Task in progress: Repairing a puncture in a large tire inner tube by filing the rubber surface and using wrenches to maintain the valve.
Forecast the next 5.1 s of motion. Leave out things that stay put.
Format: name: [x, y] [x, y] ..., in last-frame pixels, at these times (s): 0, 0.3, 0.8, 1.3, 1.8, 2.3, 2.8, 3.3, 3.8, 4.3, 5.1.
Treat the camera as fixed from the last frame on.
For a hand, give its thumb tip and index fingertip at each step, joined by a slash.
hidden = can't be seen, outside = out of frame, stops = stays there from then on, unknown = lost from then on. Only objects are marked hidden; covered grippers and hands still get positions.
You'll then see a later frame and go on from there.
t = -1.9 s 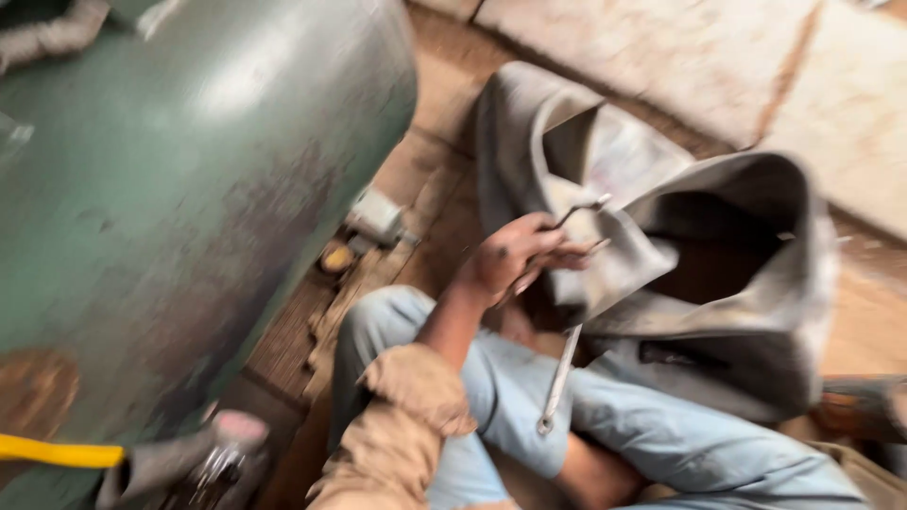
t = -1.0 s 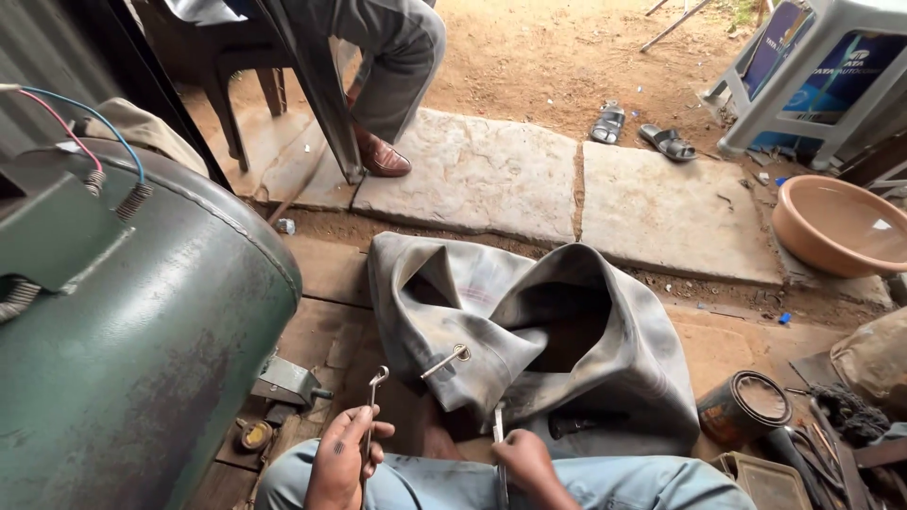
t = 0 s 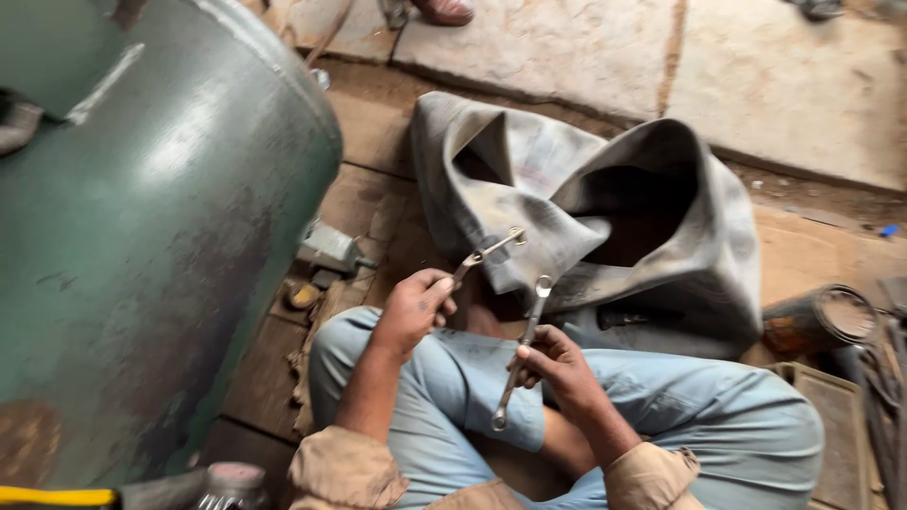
dark offset ring wrench: [451, 283] [467, 273] [475, 255] [489, 249] [495, 302] [505, 324] [525, 305] [524, 298] [525, 299] [537, 290] [573, 230]
silver ring wrench: [522, 353] [527, 349] [544, 344] [584, 295] [510, 353] [484, 346] [457, 318] [371, 304] [427, 330] [487, 340] [435, 296]
left hand: [448, 281]/[455, 289] [466, 271]/[473, 278] [476, 252]/[479, 260] [492, 249]/[487, 252] [498, 279]/[503, 284] [499, 298]/[510, 295] [480, 298]/[481, 294] [417, 293]/[419, 260] [465, 327]/[472, 294] [496, 358]/[482, 345] [451, 284]/[450, 283]
right hand: [523, 347]/[522, 343] [526, 345]/[524, 339] [531, 338]/[524, 334] [575, 312]/[568, 303] [510, 341]/[503, 335] [507, 342]/[507, 332] [536, 333]/[527, 339] [538, 329]/[529, 334] [539, 324]/[530, 328] [559, 313]/[548, 316] [606, 208]/[593, 213]

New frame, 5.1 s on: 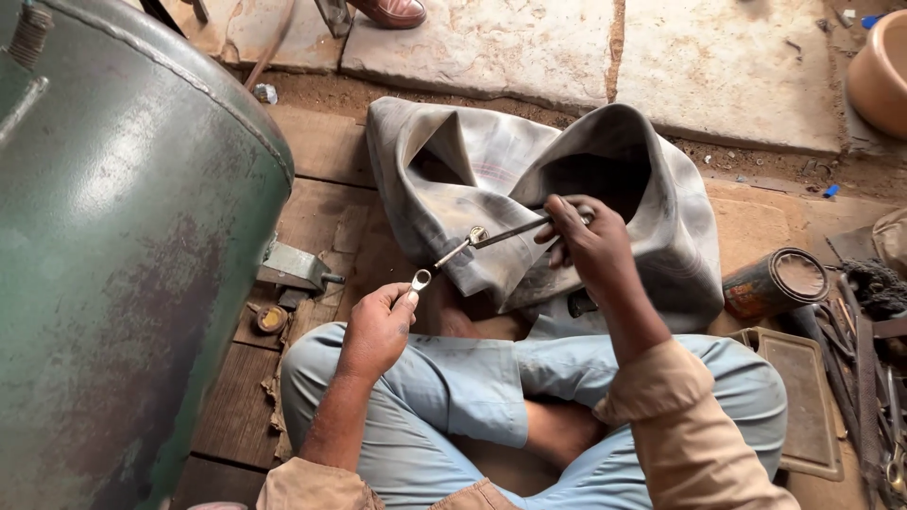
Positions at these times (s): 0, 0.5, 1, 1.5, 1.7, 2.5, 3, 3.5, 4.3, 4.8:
dark offset ring wrench: [527, 227] [457, 219] [469, 214] [500, 206] [503, 207] [467, 212] [475, 216] [484, 220] stops
silver ring wrench: [393, 310] [389, 318] [400, 301] [417, 280] [417, 277] [415, 281] [407, 297] stops
left hand: [414, 293]/[415, 292] [409, 300]/[409, 298] [419, 283]/[427, 284] [437, 265]/[442, 265] [439, 262]/[446, 264] [435, 271]/[446, 265] [391, 318]/[389, 331] [390, 306]/[392, 323] [397, 302]/[391, 328] [398, 300]/[395, 324]
right hand: [555, 202]/[545, 207] [426, 206]/[468, 216] [436, 193]/[471, 213] [491, 157]/[507, 180] [492, 160]/[505, 185] [434, 203]/[475, 214] [443, 196]/[465, 215] [461, 176]/[472, 198] [468, 196]/[461, 213] [473, 192]/[459, 187]

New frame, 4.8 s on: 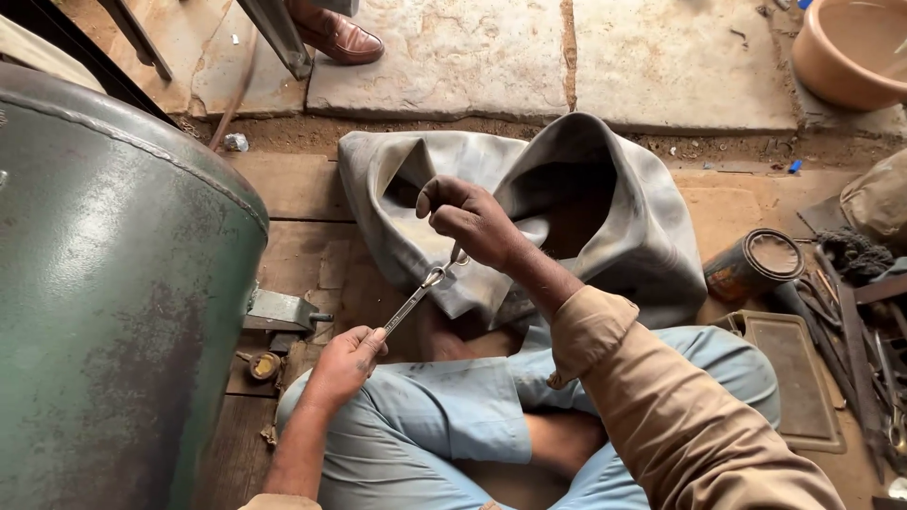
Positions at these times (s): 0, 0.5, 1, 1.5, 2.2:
left hand: [382, 330]/[382, 354] [379, 329]/[384, 351] [382, 328]/[389, 349] [384, 332]/[385, 356] [387, 336]/[376, 372]
right hand: [438, 218]/[423, 215] [434, 214]/[423, 214] [423, 224]/[414, 226] [400, 234]/[415, 270] [406, 242]/[449, 267]

